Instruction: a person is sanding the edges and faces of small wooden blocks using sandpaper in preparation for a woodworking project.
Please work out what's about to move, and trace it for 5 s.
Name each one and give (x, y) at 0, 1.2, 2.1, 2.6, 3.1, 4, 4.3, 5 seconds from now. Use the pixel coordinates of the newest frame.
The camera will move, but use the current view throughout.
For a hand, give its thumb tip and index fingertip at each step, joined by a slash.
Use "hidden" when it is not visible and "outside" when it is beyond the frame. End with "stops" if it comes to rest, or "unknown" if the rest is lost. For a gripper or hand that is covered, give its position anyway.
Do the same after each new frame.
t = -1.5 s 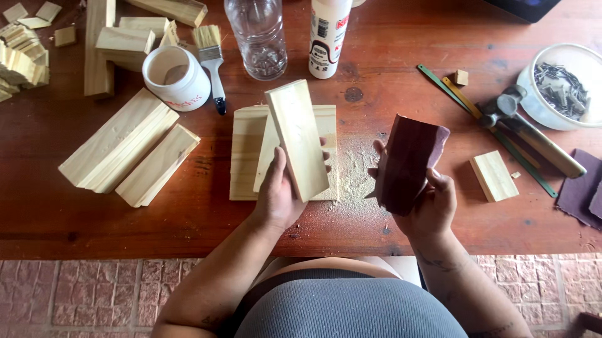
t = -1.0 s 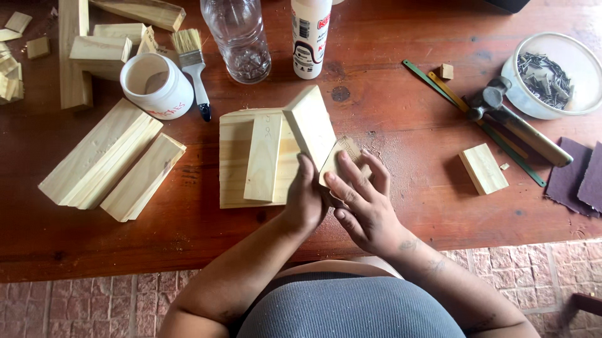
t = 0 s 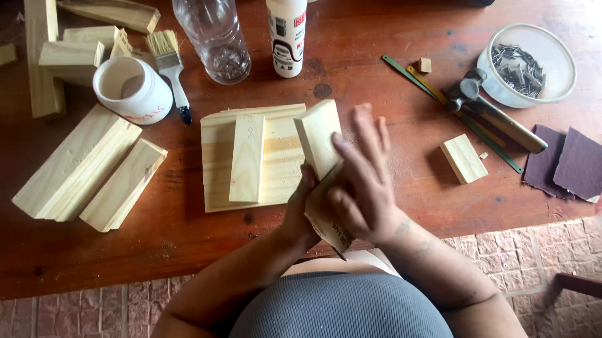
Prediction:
long pale wooden block: (321, 141) (321, 144) (345, 152) (353, 158) (341, 192) (330, 180) (333, 180) (326, 184)
purple sandpaper sheet: (328, 211) (349, 178) (362, 216) (364, 224) (363, 174) (345, 169) (351, 163) (350, 178)
short pale wooden block: (464, 159) (458, 157) (354, 181) (363, 187) (365, 183) (357, 170) (354, 166) (349, 168)
left hand: (303, 164)/(343, 156) (326, 184)/(336, 170) (334, 169)/(348, 161) (350, 190)/(349, 161) (345, 177)/(335, 162) (341, 181)/(327, 153) (334, 178)/(332, 153) (349, 192)/(339, 159)
right hand: (335, 200)/(336, 137) (434, 168)/(458, 135) (348, 195)/(345, 177) (373, 190)/(373, 169) (369, 190)/(385, 186) (354, 193)/(356, 179) (370, 183)/(367, 159) (367, 193)/(373, 165)

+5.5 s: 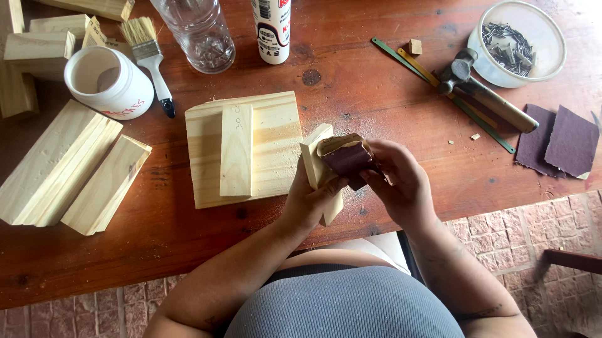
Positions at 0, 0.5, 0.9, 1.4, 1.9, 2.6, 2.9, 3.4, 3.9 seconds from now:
purple sandpaper sheet: (347, 161) (338, 150) (347, 151) (347, 151) (343, 151) (331, 148) (325, 149) stops
short pale wooden block: (342, 144) (342, 169) (347, 164) (340, 157) (330, 162) hidden hidden hidden hidden
left hand: (354, 174)/(332, 134) (331, 171)/(331, 153) (335, 174)/(331, 152) (336, 164)/(328, 147) (338, 166)/(330, 150) (334, 160)/(325, 146) (328, 159)/(319, 146) (326, 158)/(319, 145) (320, 156)/(312, 143)
right hand: (363, 173)/(369, 141) (350, 168)/(349, 160) (351, 175)/(358, 146) (351, 163)/(361, 146) (336, 176)/(362, 144) (334, 171)/(344, 151) (332, 173)/(338, 152) (335, 175)/(334, 155) (344, 182)/(347, 143)

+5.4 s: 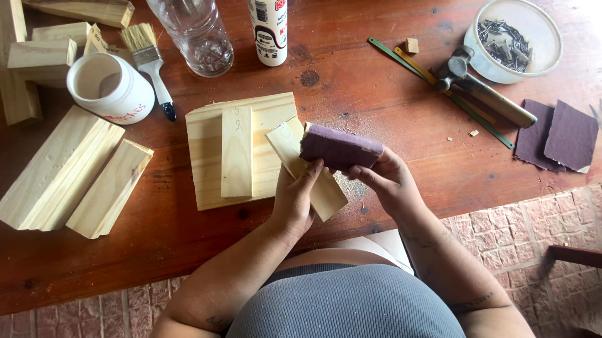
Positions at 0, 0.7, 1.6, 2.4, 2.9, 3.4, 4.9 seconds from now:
long pale wooden block: (307, 169) (335, 168) (313, 170) (294, 144) (285, 145) (288, 148) (285, 99)
purple sandpaper sheet: (340, 149) (374, 195) (366, 158) (319, 150) (320, 169) (323, 168) (323, 128)
short pale wooden block: hidden (359, 184) (357, 133) hidden hidden hidden hidden
left hand: (321, 162)/(313, 152) (368, 202)/(366, 183) (297, 146)/(320, 146) (292, 160)/(293, 126) (271, 159)/(274, 128) (291, 161)/(272, 134) (276, 118)/(283, 85)
right hand: (351, 170)/(351, 157) (404, 206)/(361, 190) (375, 177)/(380, 139) (329, 177)/(324, 134) (330, 194)/(324, 158) (334, 194)/(328, 158) (321, 166)/(330, 122)

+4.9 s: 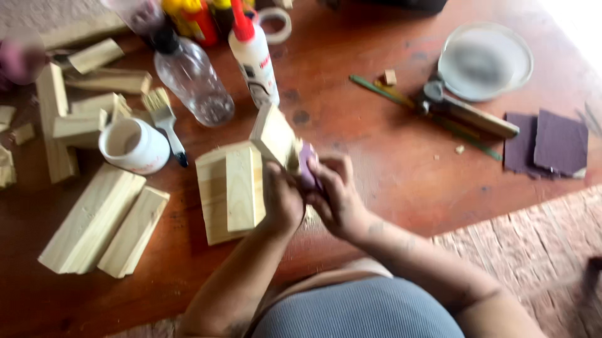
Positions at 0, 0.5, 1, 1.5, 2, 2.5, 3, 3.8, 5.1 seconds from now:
long pale wooden block: (276, 141) (256, 156) (294, 186) (303, 177) (301, 174) (295, 177) (312, 192) (306, 187) (295, 148)
purple sandpaper sheet: (306, 164) (313, 188) (294, 142) (338, 152) (335, 164) (337, 193) (358, 214) (363, 194) (339, 162)
left hand: (268, 159)/(274, 129) (229, 162)/(236, 136) (275, 179)/(310, 161) (292, 166)/(296, 153) (296, 163)/(293, 153) (287, 165)/(284, 149) (311, 190)/(313, 176) (292, 178)/(298, 162) (297, 144)/(290, 134)
right hand: (309, 198)/(311, 159) (319, 212)/(317, 185) (300, 176)/(300, 135) (340, 158)/(348, 125) (339, 173)/(336, 150) (341, 205)/(343, 184) (348, 227)/(356, 201) (363, 205)/(361, 183) (329, 158)/(337, 156)

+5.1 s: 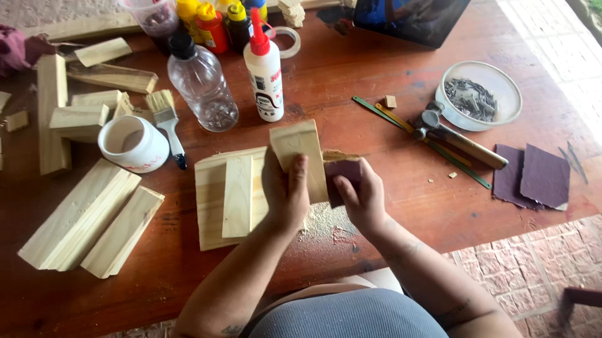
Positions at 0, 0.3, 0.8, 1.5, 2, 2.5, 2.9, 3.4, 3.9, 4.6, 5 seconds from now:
long pale wooden block: (301, 161) (310, 168) (305, 157) (322, 159) (299, 145) (287, 145) (294, 155) (297, 152) (267, 150) (249, 140) (283, 158)
purple sandpaper sheet: (342, 177) (350, 158) (345, 175) (386, 118) (374, 147) (348, 190) (333, 146) (369, 130) (352, 188) (355, 171) (318, 185)
left hand: (303, 156)/(296, 147) (312, 169)/(307, 160) (308, 155)/(300, 151) (328, 164)/(313, 154) (305, 145)/(295, 135) (293, 146)/(273, 123) (294, 151)/(284, 137) (299, 149)/(288, 132) (258, 143)/(253, 130) (236, 124)/(211, 115) (289, 148)/(273, 129)
right hand: (334, 173)/(341, 172) (343, 156)/(346, 149) (342, 172)/(344, 170) (395, 119)/(392, 118) (375, 143)/(375, 144) (332, 196)/(352, 186) (322, 144)/(329, 134) (368, 134)/(371, 114) (344, 195)/(362, 180) (338, 171)/(358, 163) (313, 196)/(329, 176)

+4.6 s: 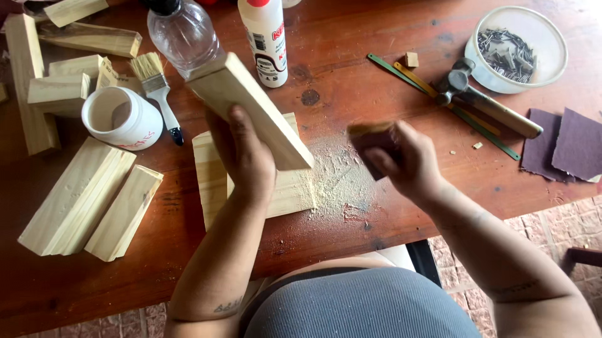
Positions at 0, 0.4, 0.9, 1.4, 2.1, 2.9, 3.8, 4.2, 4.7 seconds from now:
long pale wooden block: (252, 113) (291, 134) (293, 137) (320, 148) (317, 145) (326, 155) (332, 159) (286, 138) (301, 136)
purple sandpaper sheet: (373, 146) (330, 163) (335, 173) (351, 159) (349, 180) (356, 162) (363, 153) (361, 169) (330, 156)
left hand: (236, 95)/(206, 83) (299, 123)/(279, 99) (278, 153)/(285, 103) (329, 170)/(332, 124) (312, 181)/(312, 108) (339, 181)/(338, 132) (335, 195)/(332, 136) (242, 141)/(284, 96) (281, 163)/(296, 114)
right hand: (354, 147)/(377, 137) (326, 174)/(343, 152) (334, 179)/(349, 172) (346, 165)/(353, 154) (346, 191)/(354, 177) (348, 169)/(354, 152) (354, 165)/(361, 144) (359, 175)/(374, 168) (323, 168)/(342, 150)

